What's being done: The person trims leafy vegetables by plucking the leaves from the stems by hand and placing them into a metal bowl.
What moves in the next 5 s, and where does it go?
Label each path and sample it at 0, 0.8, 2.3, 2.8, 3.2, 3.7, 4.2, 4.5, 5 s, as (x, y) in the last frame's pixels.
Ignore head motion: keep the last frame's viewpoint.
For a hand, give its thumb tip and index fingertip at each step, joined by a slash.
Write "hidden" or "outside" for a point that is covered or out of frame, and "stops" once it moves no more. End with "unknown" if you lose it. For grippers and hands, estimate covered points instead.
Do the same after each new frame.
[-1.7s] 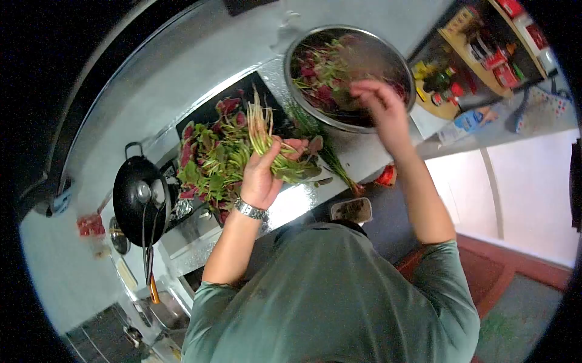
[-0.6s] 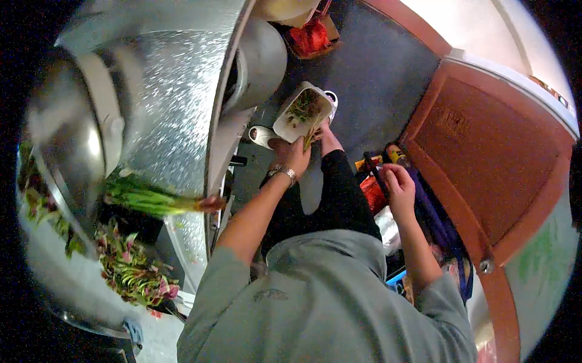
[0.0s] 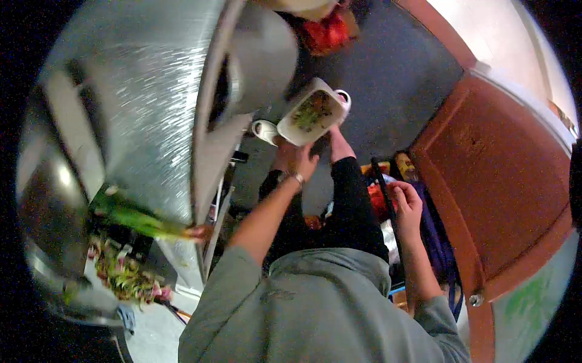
single leafy amaranth sprig: hidden (114, 294) (96, 278) (97, 312) (117, 344) (132, 343) (193, 295) (284, 196) hidden
left hand: (318, 157)/(312, 140) (220, 269)/(212, 256) (112, 285)/(107, 281) (114, 324)/(110, 320) (122, 347)/(120, 344) (133, 348)/(130, 345) (148, 327)/(147, 324) (157, 325)/(158, 324) (162, 325)/(165, 324)
right hand: (397, 188)/(392, 185) (152, 315)/(145, 310) (86, 298)/(88, 294) (87, 324)/(87, 316) (113, 351)/(110, 348) (132, 350)/(128, 348) (191, 318)/(189, 307) (298, 207)/(296, 199) (265, 230)/(266, 218)

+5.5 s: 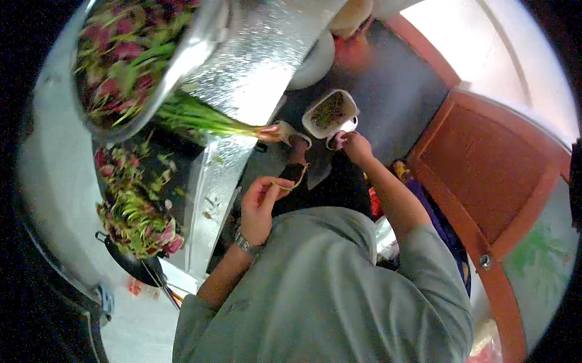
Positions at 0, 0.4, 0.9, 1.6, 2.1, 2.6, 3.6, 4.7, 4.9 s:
large pile of red-green amaranth: (135, 213) (135, 213) (135, 213) (135, 213) (135, 213) (135, 213) (135, 213) (120, 217) (114, 226)
single leafy amaranth sprig: hidden hidden hidden (360, 124) hidden (73, 200) hidden hidden hidden
left hand: (276, 184)/(283, 183) (318, 160)/(321, 160) (316, 146)/(316, 145) (317, 146)/(313, 142) (273, 201)/(271, 191) (223, 248)/(219, 239) (173, 258)/(168, 251) (148, 234)/(138, 236) (140, 240)/(132, 239)
right hand: (343, 145)/(344, 140) (334, 116)/(333, 109) (332, 124)/(330, 121) (363, 146)/(360, 135) (174, 285)/(100, 307) (101, 217)/(92, 208) (152, 237)/(141, 224) (126, 230)/(125, 218) (122, 241)/(119, 232)

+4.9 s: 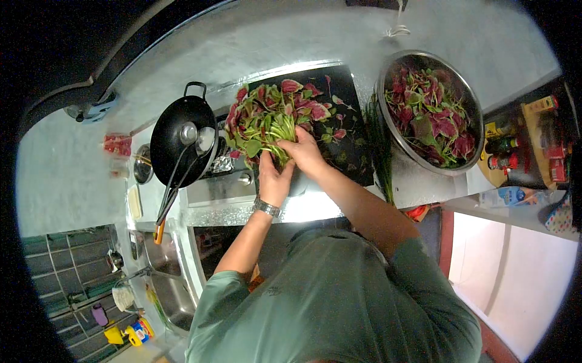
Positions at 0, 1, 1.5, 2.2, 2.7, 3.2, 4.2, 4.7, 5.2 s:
large pile of red-green amaranth: (270, 120) (286, 121) (280, 126) (283, 124) (284, 121) (285, 118) (279, 121) stops
leafy bunch of amaranth with roots: hidden hidden hidden hidden (296, 114) (298, 114) (305, 95) (305, 81) (309, 43)
left hand: (291, 162)/(275, 149) (304, 159)/(305, 149) (302, 178)/(285, 161) (298, 181)/(283, 161) (303, 165)/(298, 140) (302, 161)/(299, 136) (314, 154)/(316, 131) (317, 146)/(316, 125) (314, 158)/(317, 134)
right hand: (279, 140)/(279, 132) (300, 150)/(302, 133) (311, 150)/(312, 134) (311, 136)/(308, 130) (319, 141)/(327, 123) (310, 140)/(315, 120) (323, 101)/(319, 100) (318, 82)/(318, 79) (334, 42)/(333, 43)

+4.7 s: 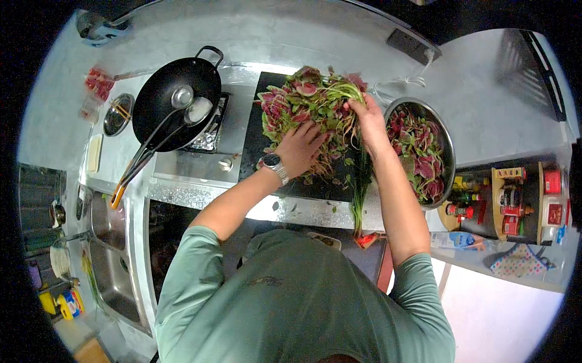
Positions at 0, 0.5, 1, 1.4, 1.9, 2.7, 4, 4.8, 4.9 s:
leafy bunch of amaranth with roots: (338, 93) (373, 66) (393, 104) (393, 120) (370, 158) (345, 145) (346, 158) (344, 149) (345, 146)
left hand: (319, 152)/(324, 133) (316, 162)/(327, 142) (321, 165)/(326, 145) (321, 180)/(330, 165) (376, 173)/(397, 126) (341, 117)/(344, 129) (346, 139)/(348, 143) (324, 118)/(352, 127) (326, 119)/(352, 127)
right hand: (351, 99)/(349, 95) (394, 77)/(391, 76) (417, 115)/(414, 109) (411, 130)/(409, 125) (381, 159)/(375, 153) (404, 123)/(406, 113) (380, 159)/(385, 163) (346, 162)/(356, 155) (346, 156)/(354, 149)

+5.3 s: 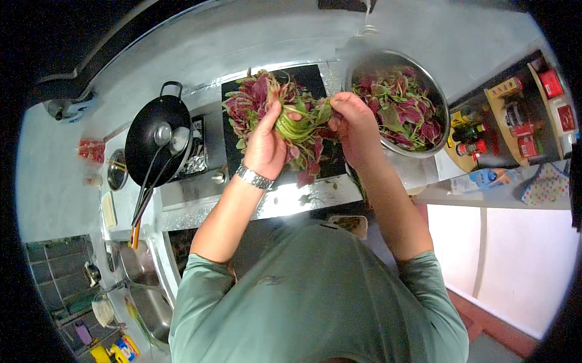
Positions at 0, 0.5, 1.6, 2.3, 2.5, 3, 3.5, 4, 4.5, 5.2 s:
leafy bunch of amaranth with roots: (296, 125) (296, 126) (321, 135) (313, 129) (313, 126) (309, 127) (312, 124) (312, 123) (311, 127) (293, 118)
thin amaranth sprig with dark leaves: hidden hidden hidden hidden hidden hidden hidden hidden (345, 137) (391, 135)
left hand: (275, 105)/(289, 102) (278, 103)/(287, 103) (309, 112)/(312, 111) (309, 113)/(312, 114) (309, 113)/(314, 114) (309, 109)/(313, 111) (297, 105)/(302, 105) (289, 107)/(294, 108) (285, 108)/(292, 107) (262, 100)/(268, 99)
right hand: (333, 102)/(331, 102) (363, 162)/(362, 160) (362, 170)/(362, 162) (336, 128)/(337, 124) (339, 121)/(339, 116) (334, 122)/(335, 118) (363, 103)/(358, 99) (358, 128)/(357, 111) (346, 129)/(340, 123) (422, 132)/(423, 120)

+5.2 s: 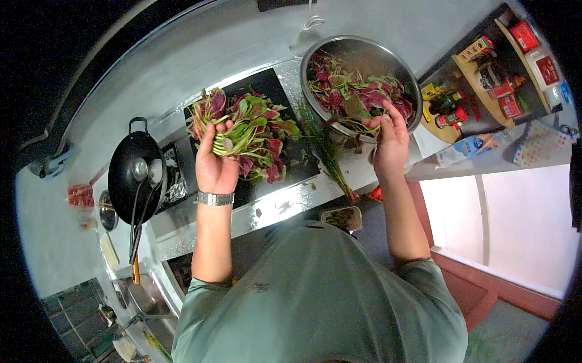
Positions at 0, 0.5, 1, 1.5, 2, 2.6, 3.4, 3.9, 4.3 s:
leafy bunch of amaranth with roots: (244, 136) (238, 140) (239, 144) (248, 148) (251, 147) (242, 141) (248, 146) (250, 140) (234, 135)
amaranth sprig with red-green leaves: hidden hidden hidden hidden hidden hidden (267, 165) (308, 138) (383, 93)
left hand: (209, 126)/(215, 123) (214, 126)/(220, 123) (218, 125)/(224, 123) (224, 127)/(230, 128) (225, 124)/(230, 124) (215, 121)/(221, 118) (228, 120)/(233, 127) (215, 121)/(222, 125) (195, 121)/(208, 117)
right hand: (386, 118)/(385, 104) (254, 151)/(253, 143) (256, 132)/(260, 130) (265, 126)/(263, 127) (268, 122)/(271, 126) (273, 141)/(272, 136) (255, 148)/(256, 144) (320, 109)/(313, 111) (400, 69)/(400, 68)

